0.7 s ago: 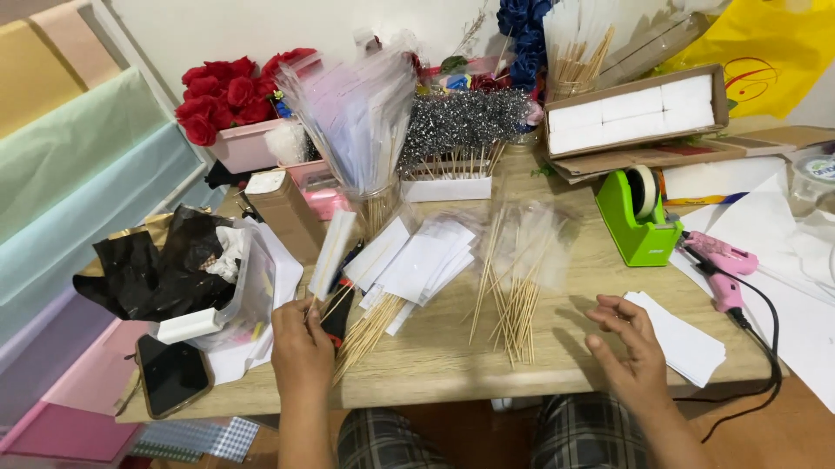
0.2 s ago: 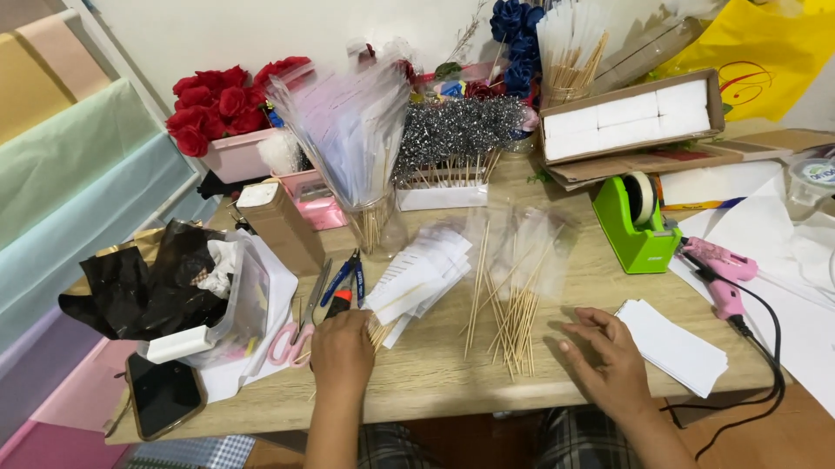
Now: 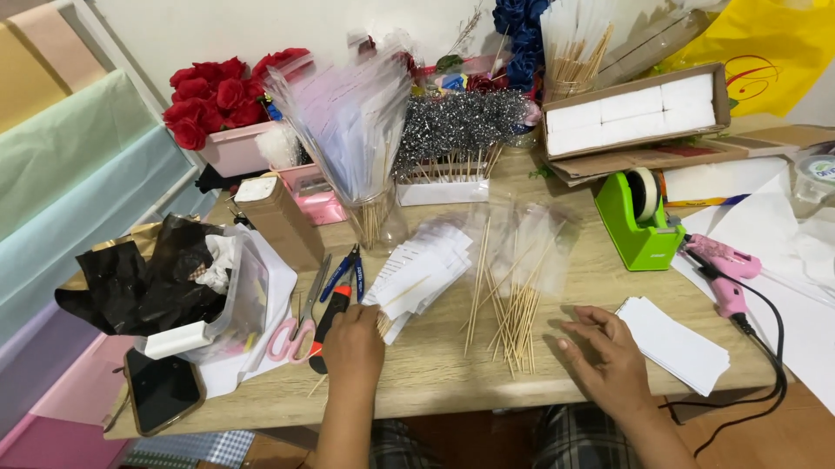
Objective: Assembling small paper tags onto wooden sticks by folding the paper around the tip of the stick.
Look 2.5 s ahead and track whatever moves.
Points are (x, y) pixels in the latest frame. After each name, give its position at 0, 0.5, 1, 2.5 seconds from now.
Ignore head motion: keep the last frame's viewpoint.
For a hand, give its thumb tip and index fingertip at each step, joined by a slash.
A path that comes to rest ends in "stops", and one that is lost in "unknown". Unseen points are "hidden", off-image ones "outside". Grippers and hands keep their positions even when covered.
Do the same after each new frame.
wooden stick with white paper tag: (395, 294) (391, 278) stops
wooden stick with clear plastic sleeve: (480, 263) (480, 263) (486, 266) (478, 338)
white paper slip: (673, 345) (673, 345) (673, 345) (649, 329)
left hand: (360, 329)/(375, 310) (414, 300)/(407, 284) (458, 328)/(465, 323) (460, 364)/(432, 319)
right hand: (563, 345)/(565, 324) (561, 346)/(562, 325) (576, 349)/(576, 329) (626, 345)/(645, 359)

